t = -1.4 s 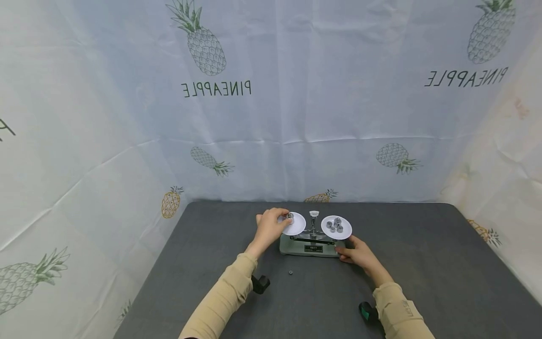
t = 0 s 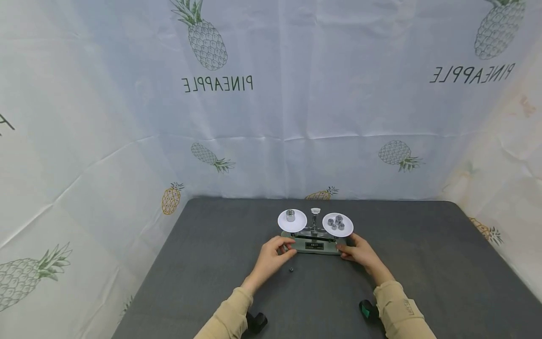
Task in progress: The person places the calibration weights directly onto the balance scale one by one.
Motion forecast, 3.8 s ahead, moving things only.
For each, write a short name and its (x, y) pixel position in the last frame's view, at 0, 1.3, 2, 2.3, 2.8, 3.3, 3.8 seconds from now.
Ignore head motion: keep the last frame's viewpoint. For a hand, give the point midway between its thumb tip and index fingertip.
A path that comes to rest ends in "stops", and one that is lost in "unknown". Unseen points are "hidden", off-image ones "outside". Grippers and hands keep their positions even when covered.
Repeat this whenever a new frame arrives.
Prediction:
small silver calibration weight: (290, 269) (292, 269) (289, 261) (284, 246) (286, 223) (290, 221) (290, 224)
left hand: (295, 250) (292, 272) (290, 265) (285, 249) (287, 226) (292, 224) (289, 222)

